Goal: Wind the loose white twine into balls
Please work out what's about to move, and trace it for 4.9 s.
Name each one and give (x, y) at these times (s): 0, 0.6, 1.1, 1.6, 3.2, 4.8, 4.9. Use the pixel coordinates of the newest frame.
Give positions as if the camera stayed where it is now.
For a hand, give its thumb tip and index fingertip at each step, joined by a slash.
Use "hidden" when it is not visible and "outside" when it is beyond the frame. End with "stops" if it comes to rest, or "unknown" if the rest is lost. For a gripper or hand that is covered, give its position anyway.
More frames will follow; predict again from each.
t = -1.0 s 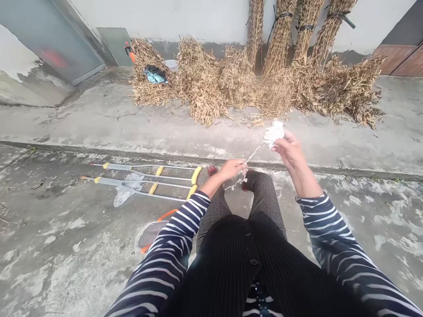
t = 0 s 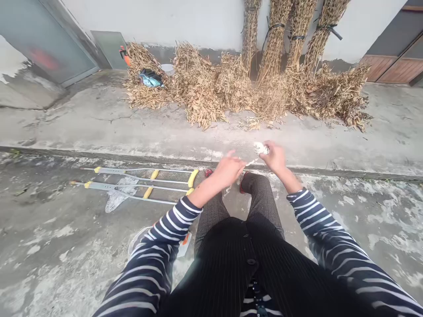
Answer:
ball of white twine: (262, 149) (266, 139) (320, 90) (270, 123) hidden (407, 28) (342, 76)
left hand: (243, 167)/(244, 172) (246, 169)/(245, 175) (235, 163)/(233, 169) (244, 150)/(246, 142) (236, 175)/(237, 181) (247, 111)/(248, 120) (247, 123)/(248, 127)
right hand: (262, 155)/(262, 147) (265, 144)/(271, 135) (313, 96)/(317, 88) (265, 124)/(270, 113) unknown

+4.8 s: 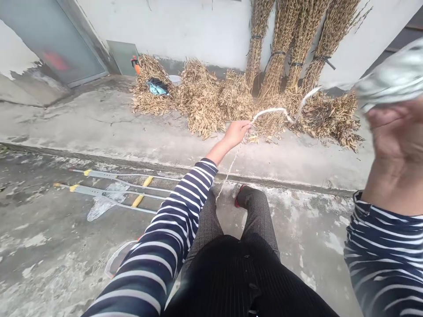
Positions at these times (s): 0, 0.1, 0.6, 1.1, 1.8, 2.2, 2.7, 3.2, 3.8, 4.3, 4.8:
ball of white twine: (393, 79) (339, 111) (260, 166) (270, 153) (250, 181) (259, 168) (250, 176) (252, 178) (256, 173) (259, 170) (259, 167)
left hand: (248, 128)/(249, 135) (248, 139)/(248, 142) (258, 170)/(259, 164) (249, 185)/(248, 190) (243, 174)/(245, 180) (244, 193)/(245, 197) (245, 167)/(245, 171) (245, 180)/(250, 177) (248, 164)/(247, 168) (248, 163)/(247, 167) (248, 169)/(247, 174)
right hand: (360, 102)/(356, 82) (327, 127)/(338, 106) (262, 173)/(258, 161) (267, 159)/(269, 150) (252, 186)/(250, 174) (258, 174)/(259, 163) (254, 184)/(248, 172) (252, 186)/(253, 168) (251, 180)/(258, 170) (253, 174)/(262, 169) (258, 166)/(261, 167)

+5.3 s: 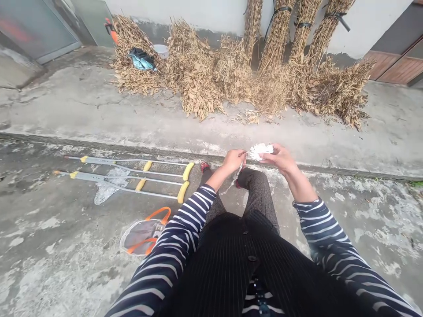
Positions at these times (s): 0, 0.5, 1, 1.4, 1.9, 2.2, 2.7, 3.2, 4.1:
ball of white twine: (260, 151) (270, 141) (263, 152) (287, 122) outside (300, 106) (251, 143) (246, 165) (285, 116)
left hand: (247, 153)/(249, 158) (251, 163)/(251, 168) (253, 151)/(257, 153) (252, 173)/(252, 179) (306, 137)/(305, 143) (248, 167)/(247, 171) (251, 156)/(252, 157) (244, 152)/(241, 159) (257, 167)/(255, 173)
right hand: (257, 156)/(268, 151) (263, 147)/(275, 144) (266, 158)/(267, 150) (281, 126)/(290, 124) outside (292, 113)/(298, 107) (249, 149)/(258, 142) (246, 170)/(253, 163) (276, 131)/(286, 119)

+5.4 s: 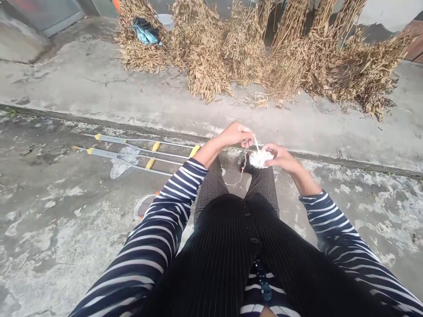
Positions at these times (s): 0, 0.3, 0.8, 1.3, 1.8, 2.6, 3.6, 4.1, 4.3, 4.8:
ball of white twine: (261, 158) (273, 146) (329, 97) (311, 92) (292, 88) (264, 132) (329, 90) (276, 125) (262, 146) (284, 130)
left hand: (258, 137)/(253, 144) (267, 141)/(259, 149) (250, 150)/(247, 155) (281, 139)/(278, 147) (249, 138)/(250, 127) (253, 153)/(250, 161) (241, 166)/(241, 165) (257, 165)/(258, 173) (249, 160)/(246, 168) (252, 155)/(253, 162)
right hand: (264, 163)/(265, 152) (277, 153)/(270, 135) (329, 109)/(327, 100) unknown

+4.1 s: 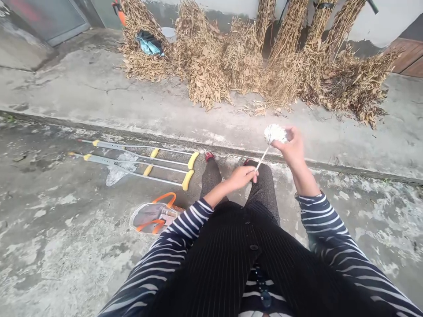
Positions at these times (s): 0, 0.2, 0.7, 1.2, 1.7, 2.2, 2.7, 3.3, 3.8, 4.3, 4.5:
ball of white twine: (276, 135) (262, 155) (284, 140) (264, 162) (282, 129) (271, 165) (274, 153) (333, 101) (300, 109) (281, 115) (280, 119)
left hand: (257, 174)/(258, 182) (249, 169)/(247, 177) (253, 164)/(253, 170) (254, 146)/(255, 151) (260, 164)/(259, 171) (260, 155)/(255, 162) (260, 151)/(259, 156) (245, 165)/(245, 171) (235, 156)/(238, 148) (257, 153)/(255, 157) (257, 168)/(253, 173)
right hand: (271, 143)/(279, 131) (262, 160)/(264, 149) (279, 145)/(287, 135) (263, 167)/(262, 154) (277, 137)/(286, 123) (278, 171)/(268, 158) (277, 162)/(268, 139) (327, 103)/(331, 93) (293, 117)/(299, 97) (274, 125)/(283, 108) (272, 128)/(283, 114)

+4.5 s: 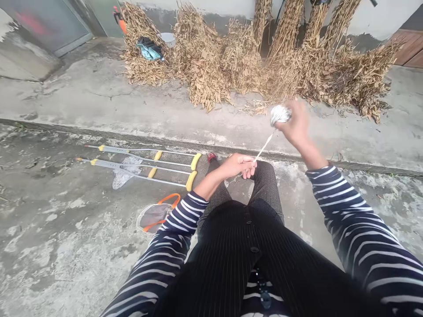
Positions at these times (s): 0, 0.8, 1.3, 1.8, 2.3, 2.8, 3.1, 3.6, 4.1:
ball of white twine: (280, 115) (276, 130) (252, 165) (298, 114) (266, 152) (256, 156) (254, 157) (269, 137) (252, 159)
left hand: (259, 165)/(254, 170) (259, 159)/(255, 164) (251, 149)/(249, 152) (258, 161)/(254, 168) (259, 147)/(255, 152) (251, 154)/(246, 160) (251, 146)/(249, 152) (254, 173)/(251, 180) (249, 144)/(248, 151)
right hand: (272, 125)/(282, 111) (270, 137)/(282, 123) (256, 174)/(253, 159) (286, 125)/(301, 109) (269, 159)/(268, 143) (258, 162)/(253, 148) (253, 166)/(255, 142) (262, 145)/(272, 134) (253, 168)/(258, 153)

